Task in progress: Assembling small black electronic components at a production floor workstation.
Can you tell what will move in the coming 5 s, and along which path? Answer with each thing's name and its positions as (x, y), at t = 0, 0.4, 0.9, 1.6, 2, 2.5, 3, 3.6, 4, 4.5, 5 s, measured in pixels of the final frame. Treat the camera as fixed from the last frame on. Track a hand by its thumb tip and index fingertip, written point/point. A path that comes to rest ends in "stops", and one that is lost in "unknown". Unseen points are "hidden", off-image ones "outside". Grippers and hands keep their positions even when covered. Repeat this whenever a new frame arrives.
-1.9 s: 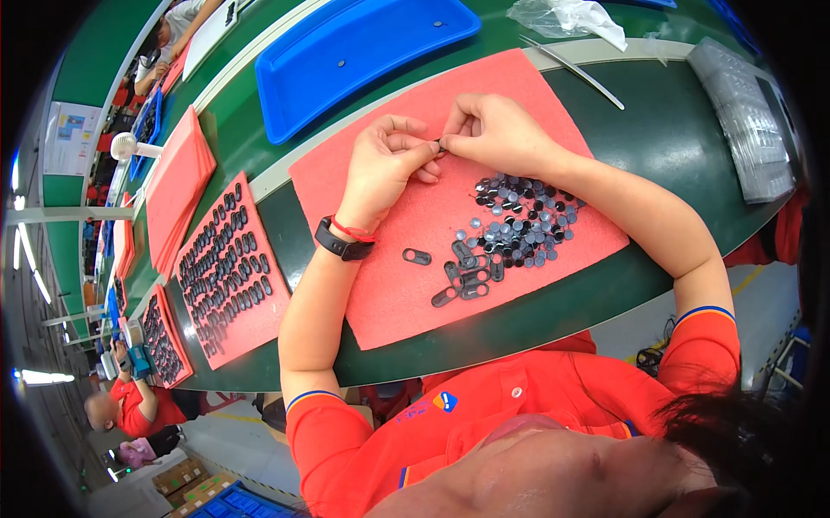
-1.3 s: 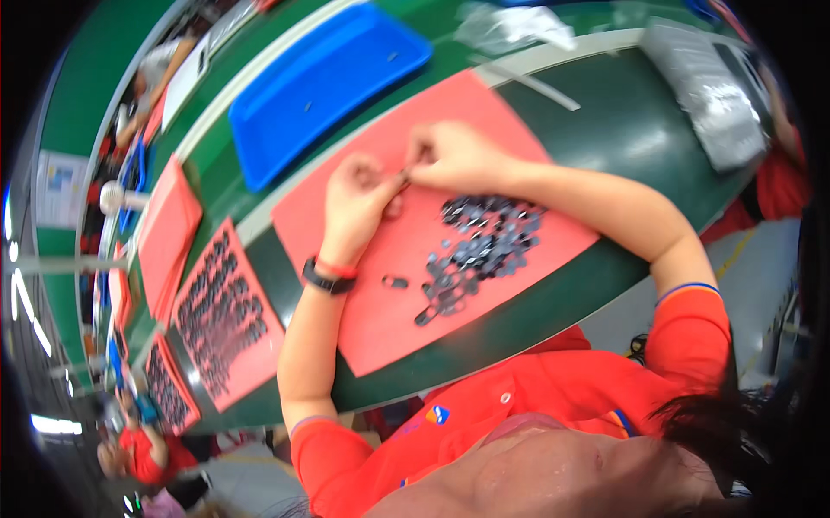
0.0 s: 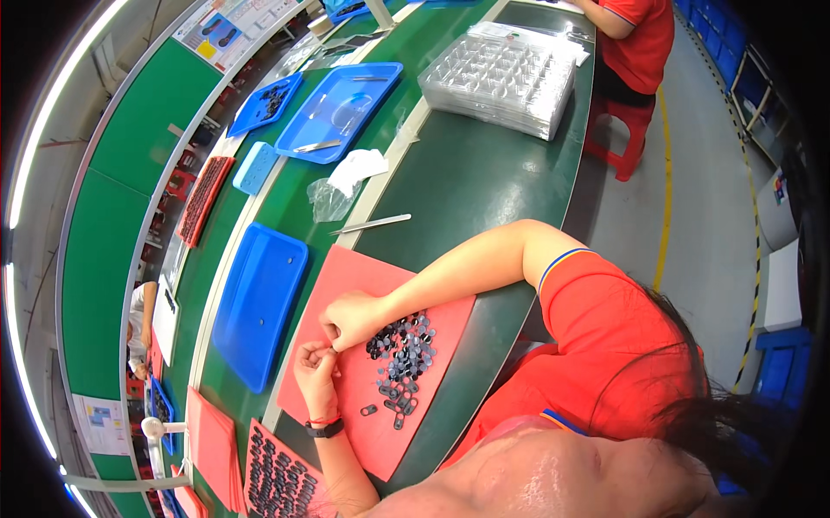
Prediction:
black oval plastic frame: (333, 350) (334, 349) (334, 346) (326, 343) (296, 361) (258, 512) outside stops
left hand: (332, 349)/(323, 344) (333, 349)/(326, 345) (330, 344)/(328, 342) (323, 347)/(326, 343) (295, 364)/(294, 360) (265, 515)/(264, 516) outside outside outside unknown
right hand: (339, 346)/(340, 336) (340, 345)/(342, 335) (340, 342)/(343, 335) (328, 329)/(333, 332) (335, 330)/(342, 336) (344, 314)/(351, 320) (337, 309)/(343, 316) unknown

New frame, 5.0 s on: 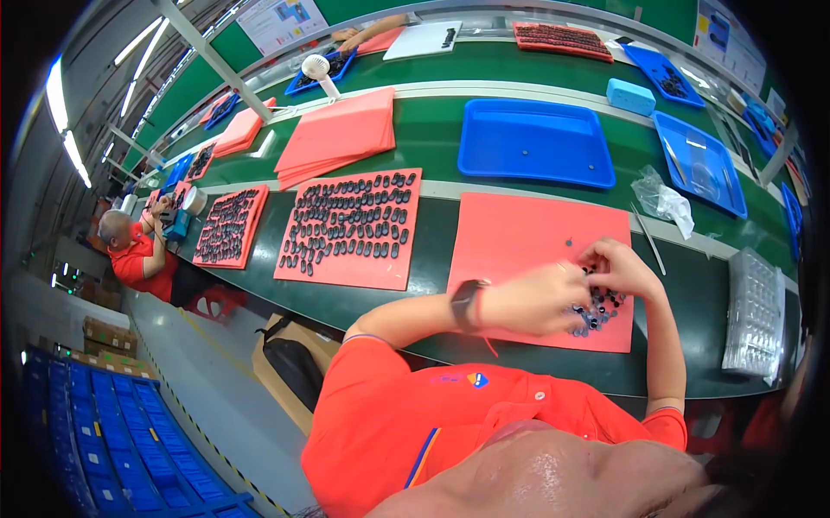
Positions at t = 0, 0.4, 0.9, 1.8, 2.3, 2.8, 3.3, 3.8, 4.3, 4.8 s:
black oval plastic frame: (513, 292) (513, 292) (513, 292) (513, 292) (521, 294) (555, 230) stops
left hand: (574, 326)/(583, 310) (497, 286)/(503, 271) (540, 239)/(538, 230) (541, 238)/(536, 231) (518, 298)/(522, 283) (559, 237)/(561, 229) (559, 237)/(560, 229) (560, 239)/(563, 231) (558, 239)/(563, 230) (553, 236)/(560, 226)
right hand: (588, 276)/(587, 259) (588, 278)/(588, 273) (580, 260)/(580, 255) (577, 257)/(579, 256) (573, 260)/(572, 258) (579, 257)/(573, 253) (583, 229)/(576, 225) (582, 236)/(573, 229) (579, 238)/(569, 235) (574, 238)/(572, 235)

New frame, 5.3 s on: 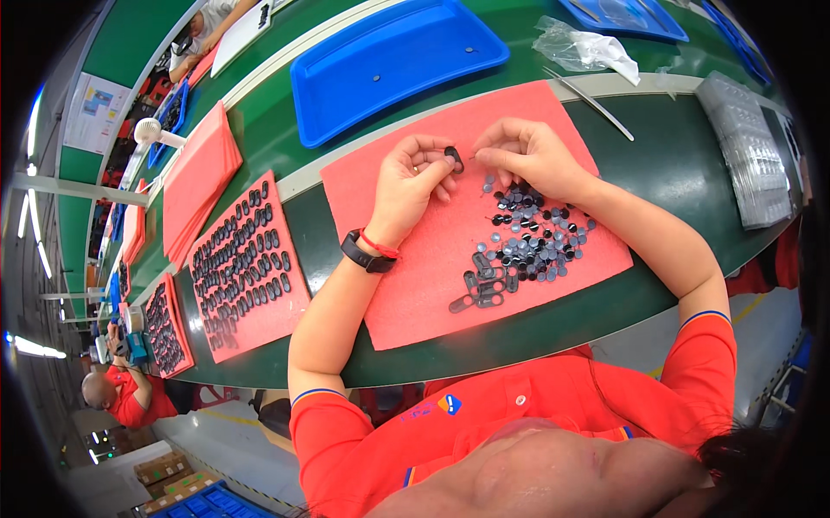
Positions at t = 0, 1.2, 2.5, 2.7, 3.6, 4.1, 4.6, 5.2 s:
black oval plastic frame: (453, 157) (462, 158) (465, 159) (464, 161) (466, 164) stops
left hand: (450, 159)/(451, 144) (455, 158)/(460, 149) (459, 160)/(462, 152) (458, 162)/(461, 156) stops

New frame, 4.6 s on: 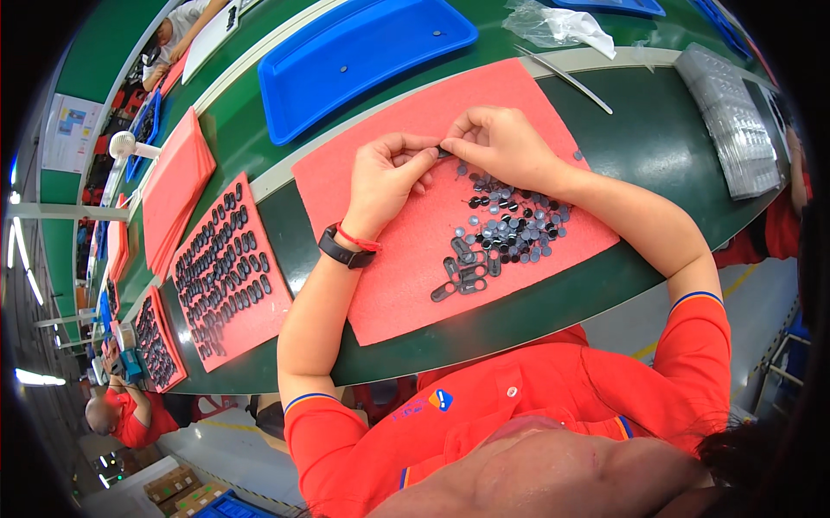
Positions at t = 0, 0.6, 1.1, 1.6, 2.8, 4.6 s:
right hand: (450, 141)/(458, 140) (452, 147)/(458, 145) (452, 154)/(454, 142) (450, 152)/(453, 146) (456, 156)/(461, 152) (450, 161)/(455, 155)

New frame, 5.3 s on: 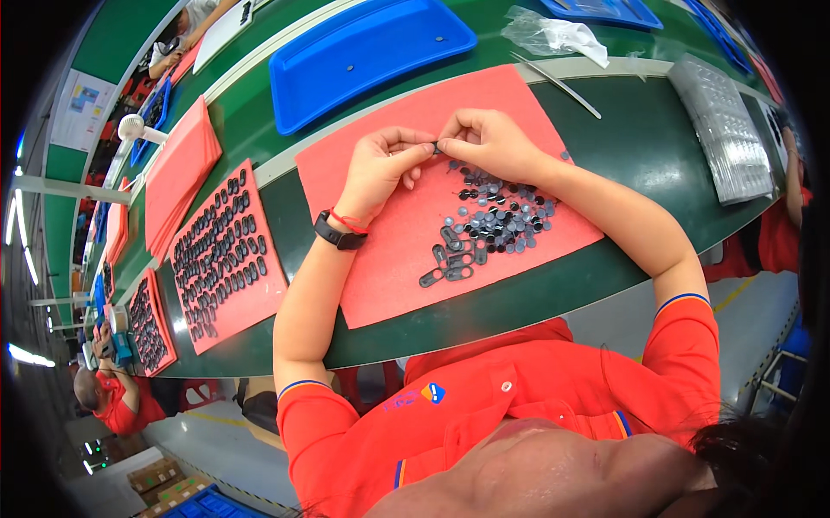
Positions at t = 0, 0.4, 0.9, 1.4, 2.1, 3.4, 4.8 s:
black oval plastic frame: (436, 146) (436, 149) (445, 145) (398, 136) (215, 323) (212, 330) (212, 330)
black oval plastic frame: (450, 237) (450, 237) (450, 237) (450, 237) (450, 237) (450, 237) (429, 137)
left hand: (429, 146)/(430, 141) (431, 148)/(431, 143) (441, 143)/(438, 139) (390, 134)/(396, 124) (210, 314)/(211, 310) (433, 150)/(431, 143) (423, 138)/(429, 129)
right hand: (445, 144)/(447, 146) (448, 147)/(450, 149) (455, 145)/(462, 142) (453, 115)/(446, 125) (452, 130)/(449, 130) (451, 142)/(451, 138) (455, 122)/(442, 107)

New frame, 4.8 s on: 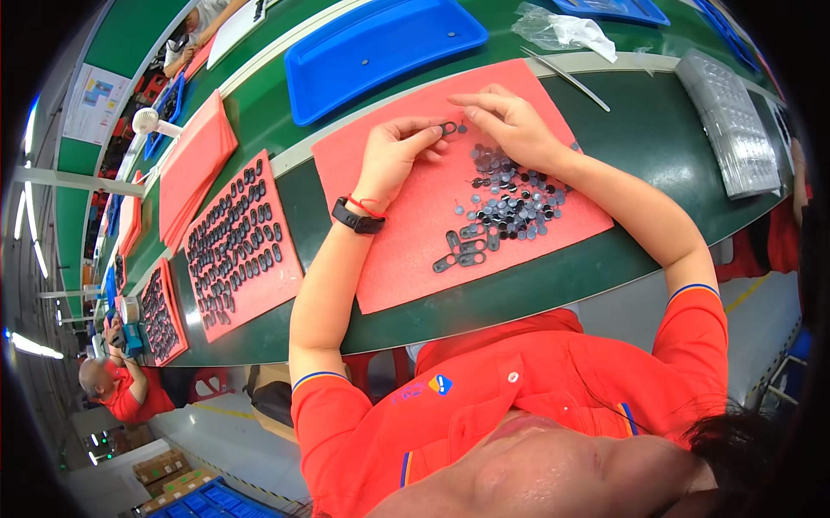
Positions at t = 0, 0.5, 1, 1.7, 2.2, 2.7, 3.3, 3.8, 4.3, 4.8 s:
black oval plastic frame: (445, 128) (445, 132) (449, 134) (449, 139) (452, 141) stops
small dark round disc: (462, 128) (450, 131) (451, 132) (451, 135) (454, 140) stops
left hand: (438, 129)/(444, 121) (441, 133)/(448, 122) (443, 135)/(450, 125) (444, 137)/(451, 128) (444, 141)/(446, 125) (446, 146)/(449, 129) stops
right hand: (470, 114)/(457, 99) (463, 127)/(465, 123) (462, 128)/(468, 122) (461, 129)/(470, 124) (462, 140)/(467, 136) (464, 141)/(471, 141) stops

